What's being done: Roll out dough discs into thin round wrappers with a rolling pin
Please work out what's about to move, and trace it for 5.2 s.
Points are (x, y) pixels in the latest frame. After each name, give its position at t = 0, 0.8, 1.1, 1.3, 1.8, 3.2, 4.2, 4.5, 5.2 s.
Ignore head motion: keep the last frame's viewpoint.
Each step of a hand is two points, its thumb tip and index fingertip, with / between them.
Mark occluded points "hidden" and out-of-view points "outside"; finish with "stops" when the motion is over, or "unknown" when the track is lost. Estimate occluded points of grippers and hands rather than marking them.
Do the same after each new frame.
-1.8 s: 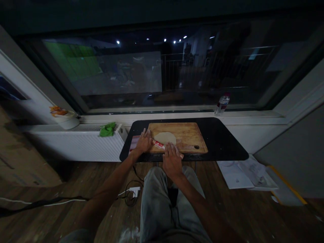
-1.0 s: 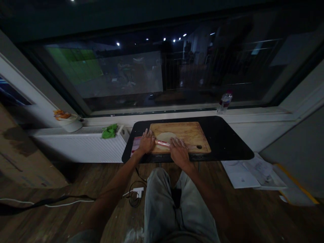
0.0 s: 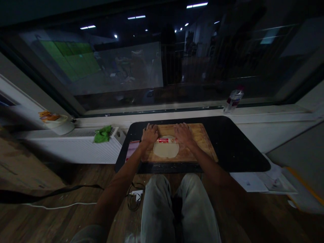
wooden rolling pin with red label: (166, 140) (165, 143) (165, 145) (165, 146) (164, 149) (167, 145) (162, 147) (160, 146) (167, 140)
left hand: (156, 131)/(157, 126) (155, 135)/(154, 127) (154, 139)/(153, 130) (153, 141)/(152, 133) (152, 146)/(152, 138) (160, 127)/(158, 122) (151, 140)/(149, 132) (149, 144)/(146, 136) (155, 134)/(156, 128)
right hand: (175, 126)/(175, 126) (173, 133)/(174, 127) (174, 137)/(174, 131) (174, 140)/(174, 133) (173, 148)/(175, 138) (172, 139)/(174, 131) (167, 144)/(169, 135) (166, 141)/(166, 133) (176, 143)/(172, 138)

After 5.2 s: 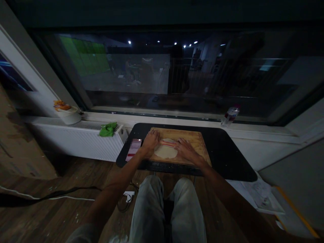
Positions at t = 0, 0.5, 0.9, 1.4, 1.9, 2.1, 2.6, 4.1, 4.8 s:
wooden rolling pin with red label: (167, 143) (167, 145) (166, 146) (166, 147) (166, 148) (166, 150) (165, 150) (167, 147) (167, 151)
left hand: (157, 136)/(158, 131) (166, 137)/(169, 131) (162, 131)/(159, 127) (161, 134)/(160, 129) (161, 138)/(162, 132) (160, 139)/(161, 132) (157, 141)/(158, 134) (159, 142)/(160, 136) (158, 145)/(159, 140)
right hand: (175, 147)/(172, 142) (178, 142)/(175, 138) (179, 143)/(179, 135) (180, 142)/(181, 135) (180, 149)/(181, 142) (179, 149)/(180, 143) (178, 149)/(180, 143) (177, 148)/(174, 144) (178, 155)/(174, 150)

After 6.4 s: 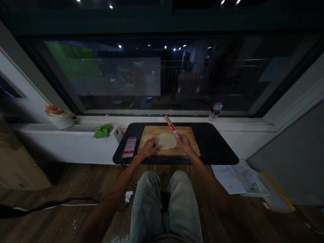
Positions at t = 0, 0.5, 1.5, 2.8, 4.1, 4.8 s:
wooden rolling pin with red label: (173, 129) (168, 136) (168, 137) (168, 146) stops
left hand: (160, 146)/(160, 140) (160, 147)/(161, 146) (158, 134)/(158, 134) (160, 142)/(161, 137) (161, 136)/(160, 132) (159, 138)/(160, 133)
right hand: (176, 135)/(176, 136) (172, 141)/(170, 141) (176, 143)/(174, 137) (179, 141)/(177, 137) (179, 137)/(180, 133) (178, 138)/(178, 133)

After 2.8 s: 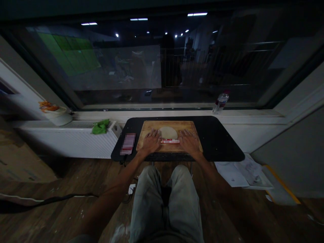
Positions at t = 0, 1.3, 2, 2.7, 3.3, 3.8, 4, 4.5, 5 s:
left hand: (160, 138)/(161, 132) (161, 131)/(160, 127) (159, 134)/(160, 128) (160, 141)/(160, 136) (158, 147)/(161, 138) (159, 138)/(161, 133) (161, 133)/(159, 127) (161, 131)/(160, 127) (161, 138)/(162, 136)
right hand: (179, 137)/(178, 132) (179, 132)/(181, 127) (179, 133)/(179, 128) (180, 140)/(180, 134) (181, 145)/(181, 137) (180, 137)/(179, 132) (179, 133)/(178, 130) (178, 131)/(178, 127) (179, 135)/(178, 131)

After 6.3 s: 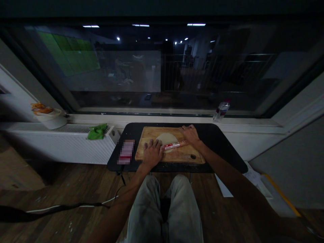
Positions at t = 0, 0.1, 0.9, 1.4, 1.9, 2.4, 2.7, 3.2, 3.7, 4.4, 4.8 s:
wooden rolling pin with red label: (170, 146) (170, 146) (169, 152) (169, 152) (169, 146) (168, 141) (164, 133) stops
left hand: (162, 147)/(162, 142) (162, 147)/(162, 142) (161, 151)/(162, 146) (161, 149)/(162, 144) (163, 139)/(162, 136) (154, 140)/(155, 140) (159, 150)/(161, 145) (161, 151)/(162, 148) (160, 151)/(162, 154) (162, 154)/(164, 155) (159, 164)/(168, 151)
right hand: (182, 133)/(179, 130) (184, 131)/(181, 129) (177, 145)/(176, 139) (178, 146)/(178, 141) (177, 138)/(178, 136) (173, 145)/(173, 141) (168, 138)/(170, 136) stops

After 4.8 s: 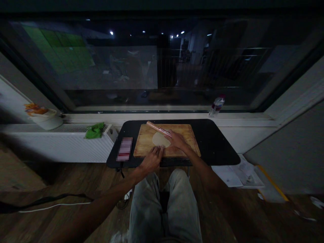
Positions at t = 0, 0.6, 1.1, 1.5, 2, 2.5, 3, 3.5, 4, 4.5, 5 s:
wooden rolling pin with red label: (161, 131) (161, 131) (161, 130) (161, 131) (167, 128) (169, 127) (169, 131) (163, 136) stops
left hand: (157, 159)/(165, 147) (153, 153)/(160, 150) (156, 152)/(162, 150) (154, 142)/(158, 141) (163, 145)/(164, 139) (161, 145)/(163, 143) (157, 147)/(160, 146) (154, 147)/(157, 145) (154, 147)/(157, 148) (159, 148)/(162, 149) (166, 149)/(167, 150)
right hand: (165, 135)/(166, 133) (164, 136)/(165, 132) (165, 136)/(165, 132) (165, 136)/(166, 133) (170, 134)/(170, 128) (170, 134)/(169, 129) (173, 141)/(171, 135) (166, 140)/(165, 135) (168, 140)/(166, 136) (170, 147)/(166, 141) (172, 148)/(166, 142)

